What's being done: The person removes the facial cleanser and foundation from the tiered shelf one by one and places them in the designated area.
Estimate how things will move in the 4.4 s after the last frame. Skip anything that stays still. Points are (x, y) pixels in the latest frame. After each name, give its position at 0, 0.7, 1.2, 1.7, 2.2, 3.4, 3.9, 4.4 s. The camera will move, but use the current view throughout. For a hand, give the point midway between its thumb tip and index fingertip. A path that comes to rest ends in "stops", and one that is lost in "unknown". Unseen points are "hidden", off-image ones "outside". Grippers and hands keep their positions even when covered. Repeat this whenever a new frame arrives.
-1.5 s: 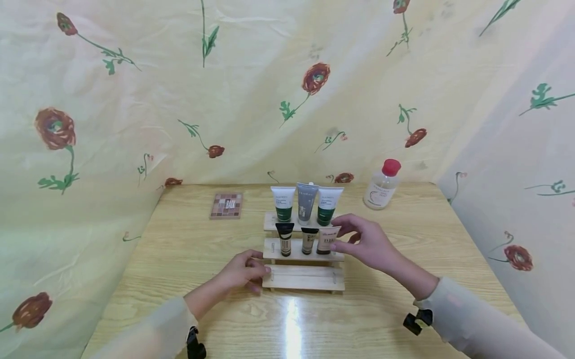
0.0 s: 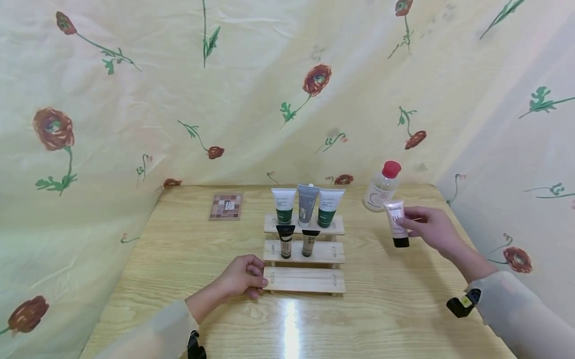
pink foundation tube with black cap: (397, 223) (417, 242) (416, 243) (421, 251) stops
tan foundation tube with black cap: (309, 243) (309, 243) (309, 243) (309, 243) (309, 243) (347, 234) (395, 230) (394, 237)
right hand: (408, 216) (427, 234) (427, 235) (417, 219) (344, 231) (358, 233) (405, 222) (402, 232)

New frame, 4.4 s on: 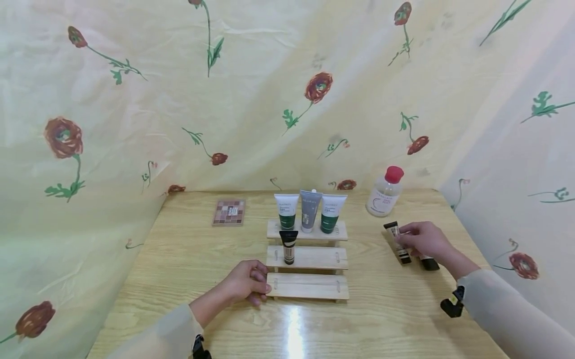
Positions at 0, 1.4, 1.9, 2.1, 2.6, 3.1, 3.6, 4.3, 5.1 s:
tan foundation tube with black cap: (397, 242) (394, 255) stops
black and beige foundation tube: (288, 247) (288, 247) (288, 247) (288, 247) (289, 246) (292, 246) (343, 235) (370, 236) (366, 242)
right hand: (405, 237) (374, 227) (312, 241) (304, 242) (299, 243) (300, 243) (350, 228) (379, 224) (374, 231)

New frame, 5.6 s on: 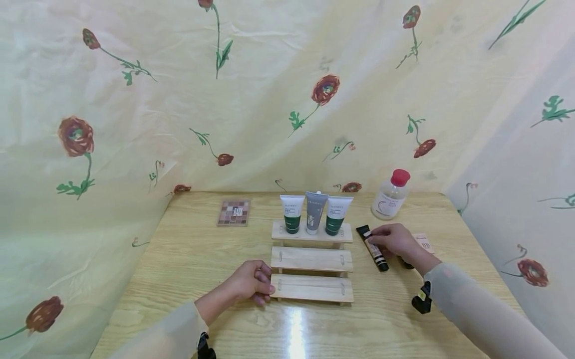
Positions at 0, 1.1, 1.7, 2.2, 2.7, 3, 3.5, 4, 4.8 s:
white and green cleanser tube: (336, 215) (336, 215) (337, 216) (362, 221) (385, 271) (384, 289) (381, 302) stops
right hand: (379, 237) (355, 217) (349, 216) (375, 222) (398, 266) (397, 284) (393, 295) (393, 296) (367, 239)

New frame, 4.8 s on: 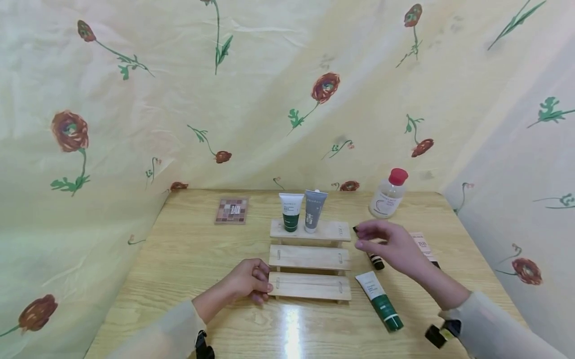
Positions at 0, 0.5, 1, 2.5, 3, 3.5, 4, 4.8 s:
gray cleanser tube: (314, 210) (314, 211) (314, 211) (409, 261) (413, 292) (413, 300) (413, 302) (433, 313)
right hand: (365, 238) (326, 213) (324, 212) (419, 256) (422, 284) (421, 292) (421, 292) (398, 242)

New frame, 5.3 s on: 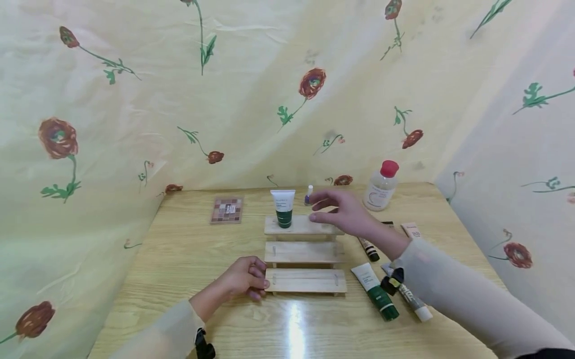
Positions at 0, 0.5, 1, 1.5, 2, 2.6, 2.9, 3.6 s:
white and green cleanser tube: (284, 208) (284, 208) (283, 209) (285, 208) (318, 200) (401, 229) (437, 248) (448, 294)
right hand: (319, 209) (298, 208) (293, 209) (296, 206) (331, 199) (415, 227) (450, 243) (460, 287)

